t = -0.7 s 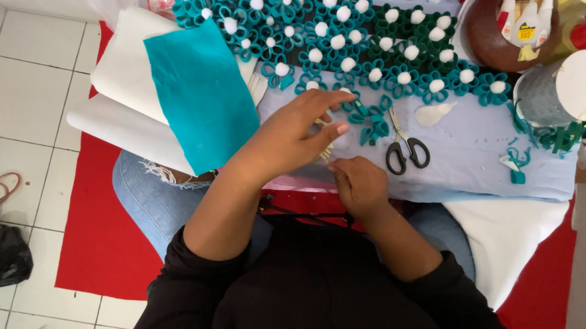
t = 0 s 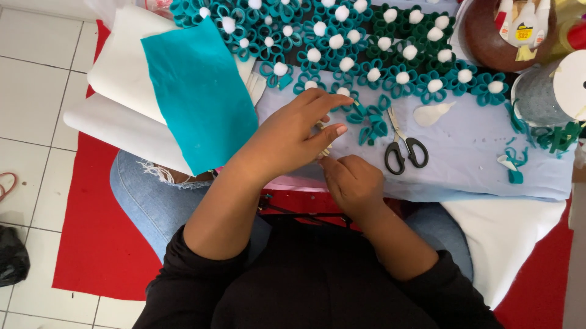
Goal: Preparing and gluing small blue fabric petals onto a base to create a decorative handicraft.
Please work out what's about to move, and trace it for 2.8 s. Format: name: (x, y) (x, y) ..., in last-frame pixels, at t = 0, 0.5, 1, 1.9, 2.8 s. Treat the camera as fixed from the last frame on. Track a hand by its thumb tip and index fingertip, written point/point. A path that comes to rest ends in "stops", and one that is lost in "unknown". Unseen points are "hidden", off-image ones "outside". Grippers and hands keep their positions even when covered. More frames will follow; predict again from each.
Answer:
left hand: (344, 128)/(351, 103) (344, 124)/(358, 94) (356, 133)/(379, 102) (296, 83)/(303, 64) (299, 93)/(311, 72)
right hand: (326, 159)/(323, 159) (331, 168)/(336, 155) (356, 154)/(356, 145) (327, 123)/(328, 128) (322, 121)/(319, 127)

